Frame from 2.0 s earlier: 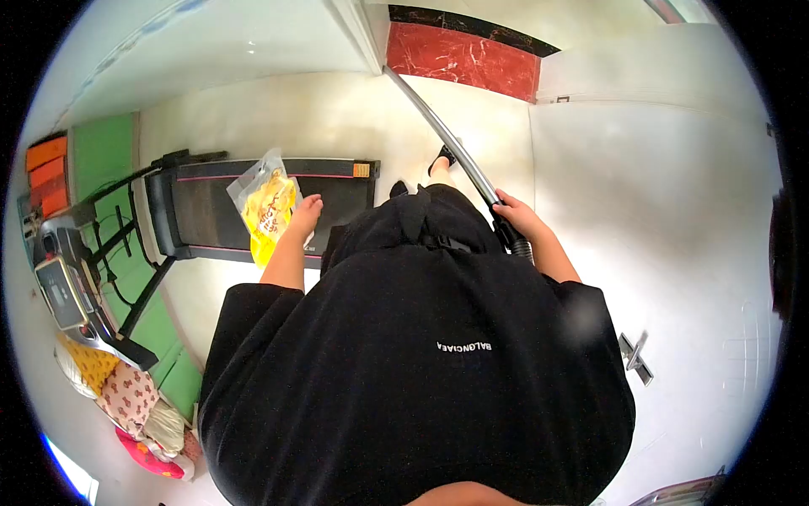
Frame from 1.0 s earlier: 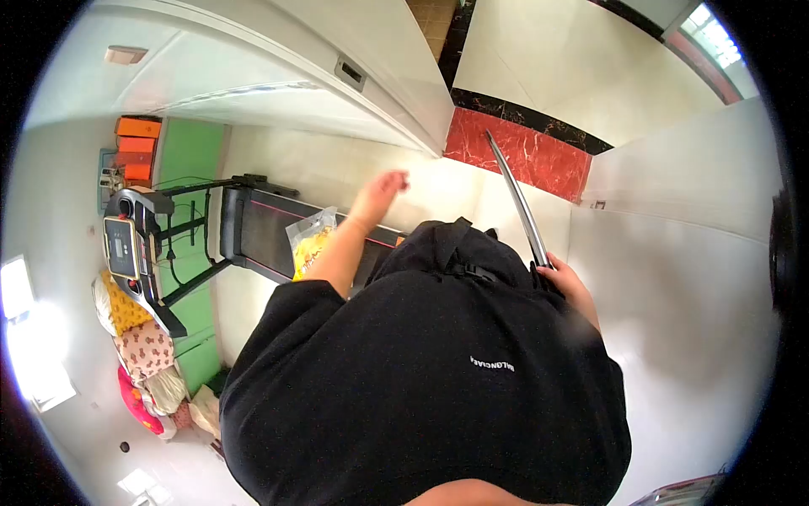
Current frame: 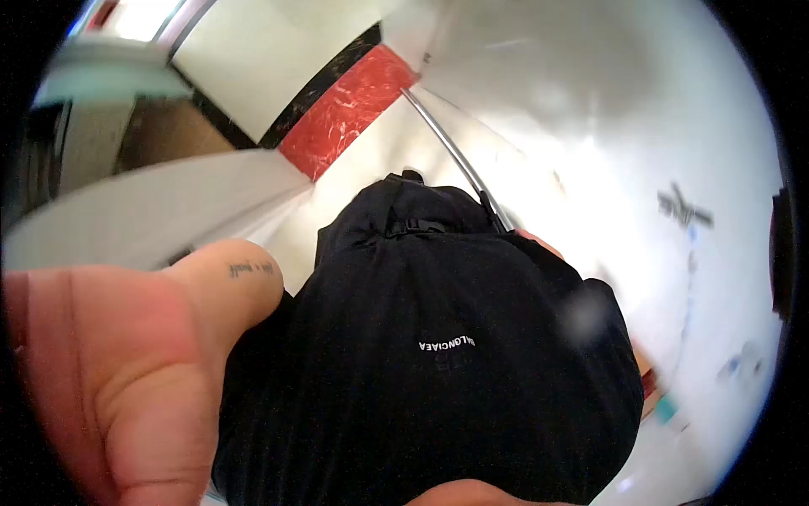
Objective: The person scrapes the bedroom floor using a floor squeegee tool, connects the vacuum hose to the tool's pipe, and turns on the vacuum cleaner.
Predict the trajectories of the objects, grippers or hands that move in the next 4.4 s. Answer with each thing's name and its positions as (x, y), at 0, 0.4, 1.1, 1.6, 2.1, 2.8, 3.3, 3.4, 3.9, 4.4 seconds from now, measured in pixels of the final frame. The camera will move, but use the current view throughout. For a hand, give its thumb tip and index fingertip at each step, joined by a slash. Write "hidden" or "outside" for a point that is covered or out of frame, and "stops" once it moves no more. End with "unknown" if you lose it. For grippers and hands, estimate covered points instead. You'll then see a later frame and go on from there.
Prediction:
chrome vacuum pipe: (453, 151) (480, 237) (525, 322) (575, 336) hidden hidden (575, 357) (561, 345) (497, 252) (383, 214)
gray vacuum hose: hidden (541, 250) (560, 324) (590, 348) (588, 367) (572, 349) (600, 347) (591, 339) hidden hidden
right hand: (506, 238)/(503, 229) (464, 329)/(472, 319) (482, 372)/(486, 365) (556, 359)/(556, 352) (592, 413)/(598, 416) (565, 386)/(564, 390) (590, 362)/(595, 354) (593, 360)/(594, 348) (526, 320)/(527, 310) (449, 254)/(452, 243)

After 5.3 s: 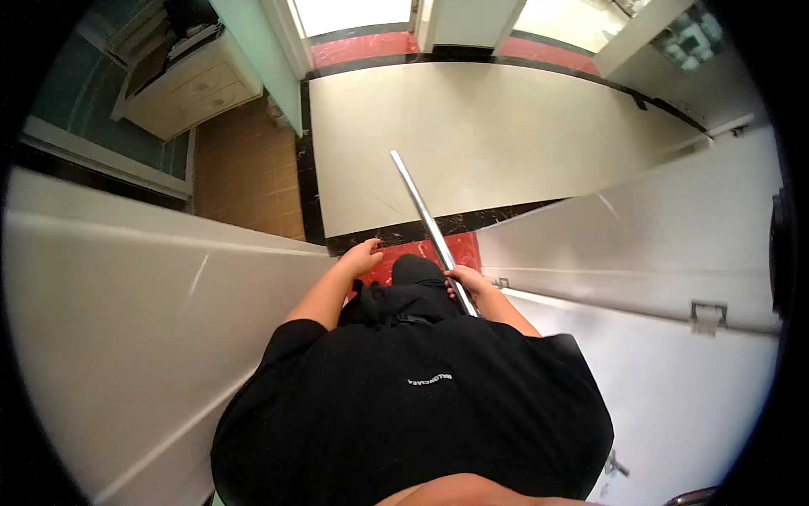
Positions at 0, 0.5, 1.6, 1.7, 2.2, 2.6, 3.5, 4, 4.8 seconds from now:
chrome vacuum pipe: (431, 228) (469, 145) outside outside outside outside outside outside outside
left hand: (381, 255)/(377, 240) (327, 206)/(323, 203) (327, 16)/(326, 19) (328, 8)/(327, 12) outside outside outside outside outside
right hand: (447, 271)/(447, 273) (472, 177)/(475, 182) (414, 25)/(418, 29) (413, 14)/(418, 19) (416, 0)/(422, 5) outside outside outside (365, 2)/(374, 7)

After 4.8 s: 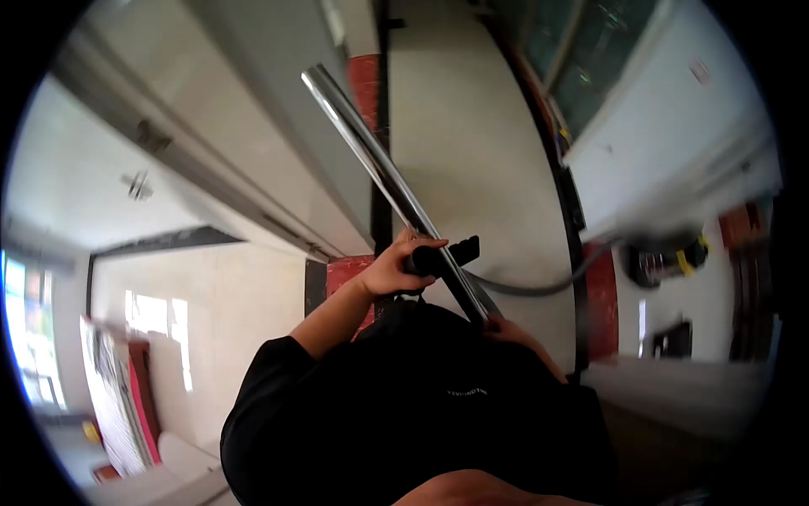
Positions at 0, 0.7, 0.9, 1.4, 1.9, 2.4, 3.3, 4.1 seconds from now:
chrome vacuum pipe: (394, 190) (525, 197) (506, 202) (531, 175) (549, 176) (547, 172) (602, 165) (713, 224)
black floor squeegee head: (445, 257) (495, 121) (486, 91) (483, 58) (528, 55) (546, 57) (594, 38) hidden
gray vacuum hose: (531, 291) (581, 253) (584, 238) (589, 222) (600, 232) (594, 233) (615, 194) (651, 192)
left hand: (445, 275)/(460, 237) (503, 139)/(497, 125) (490, 118)/(488, 101) (495, 87)/(508, 82) (527, 86)/(536, 89) (546, 86)/(554, 88) (566, 135)/(564, 109) (590, 214)/(608, 184)
right hand: (492, 331)/(491, 318) (550, 302)/(550, 301) (550, 303)/(554, 305) (553, 301)/(557, 306) (557, 307)/(560, 314) (536, 316)/(530, 319) (587, 243)/(590, 247) (736, 246)/(727, 221)

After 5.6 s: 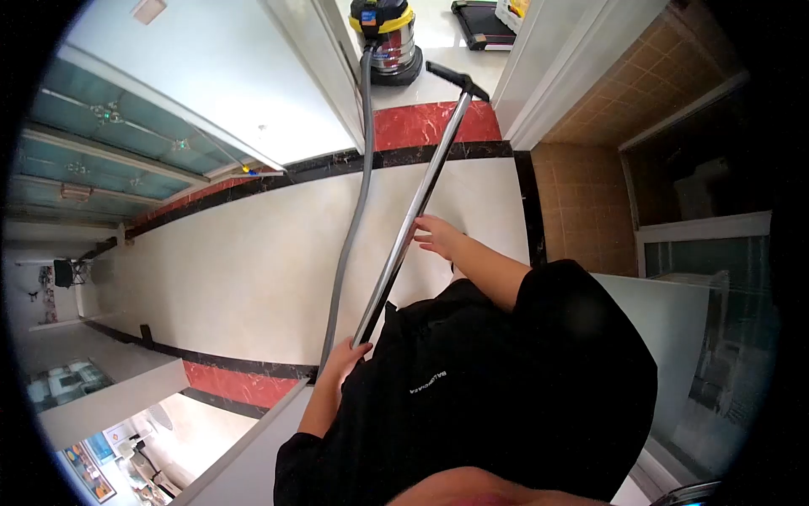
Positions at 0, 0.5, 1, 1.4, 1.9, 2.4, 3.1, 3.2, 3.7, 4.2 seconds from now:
chrome vacuum pipe: (415, 215) (426, 174) (422, 128) (426, 54) (428, 6) outside outside outside outside (464, 11)
black floor squeegee head: (459, 81) (464, 100) (447, 59) outside outside outside outside outside outside (431, 5)
gray vacuum hose: (354, 221) (389, 155) (386, 117) (375, 83) (376, 49) (375, 69) (377, 65) (378, 67) (378, 66) (409, 70)
left hand: (371, 346)/(362, 348) (393, 263)/(388, 274) (405, 195)/(397, 208) (400, 109)/(392, 123) (410, 44)/(381, 43) (431, 35)/(424, 46) (436, 27)/(429, 38) (439, 25)/(439, 37) (408, 51)/(387, 59) (379, 42)/(359, 44)
right hand: (418, 219)/(415, 221) (517, 176)/(507, 179) (487, 121)/(478, 129) (412, 71)/(414, 87) (423, 15)/(425, 21) (431, 2)/(432, 5) outside outside outside (457, 6)/(461, 8)

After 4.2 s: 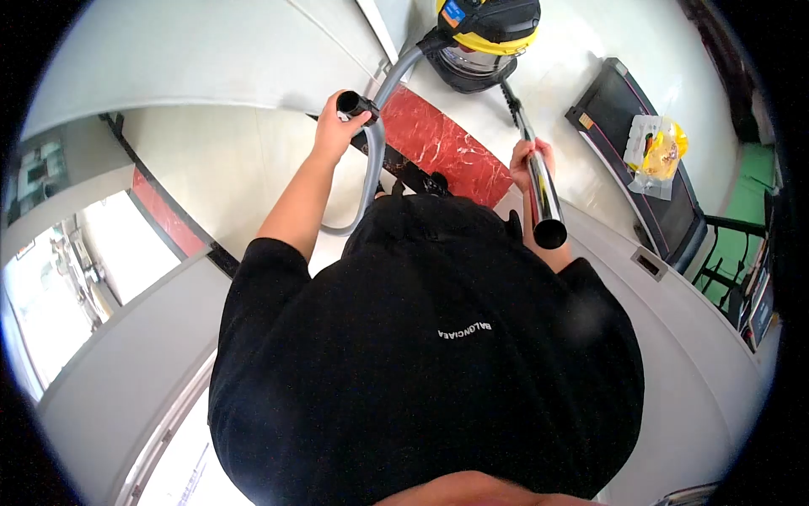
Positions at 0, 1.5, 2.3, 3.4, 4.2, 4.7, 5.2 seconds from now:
chrome vacuum pipe: (532, 156) (378, 262) (343, 375) (274, 408) (248, 420) (242, 431) (242, 436)
black floor squeegee head: (511, 101) (407, 328) (310, 387) (262, 417) (250, 431) (242, 439) (242, 442)
gray vacuum hose: (374, 171) (423, 269) hidden hidden hidden hidden hidden
left hand: (367, 114)/(348, 95) (347, 240)/(374, 238) (357, 374)/(361, 367) (275, 407)/(275, 403) (244, 413)/(245, 410) (237, 428)/(241, 426) (235, 433)/(236, 430)
right hand: (538, 139)/(536, 149) (413, 304)/(412, 291) (293, 352)/(301, 348) (257, 409)/(264, 404) (246, 419)/(247, 415) (242, 429)/(243, 427) (241, 433)/(244, 431)

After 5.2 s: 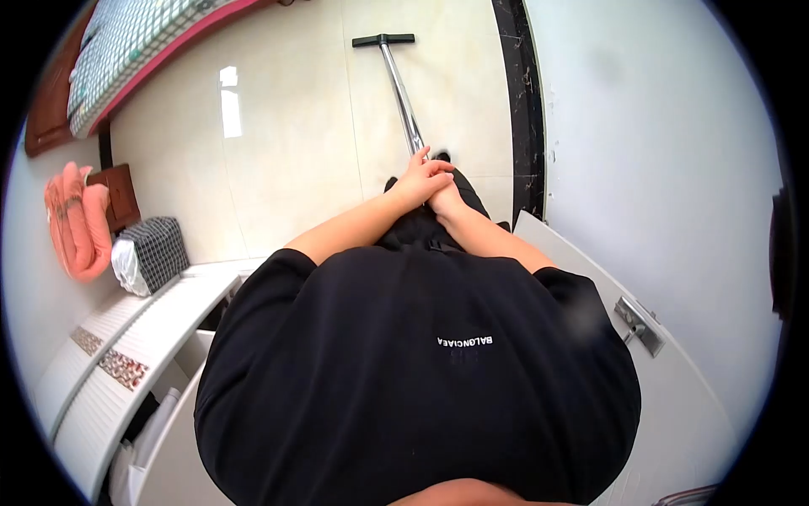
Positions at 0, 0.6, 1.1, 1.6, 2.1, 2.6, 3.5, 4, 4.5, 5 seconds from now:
chrome vacuum pipe: (406, 108) outside outside hidden hidden hidden hidden hidden hidden hidden
black floor squeegee head: (383, 40) outside outside hidden hidden hidden hidden hidden hidden hidden
left hand: (450, 181)/(450, 169) (471, 3)/(473, 6) outside unknown
right hand: (421, 167)/(413, 163) (443, 9)/(437, 9) outside outside unknown

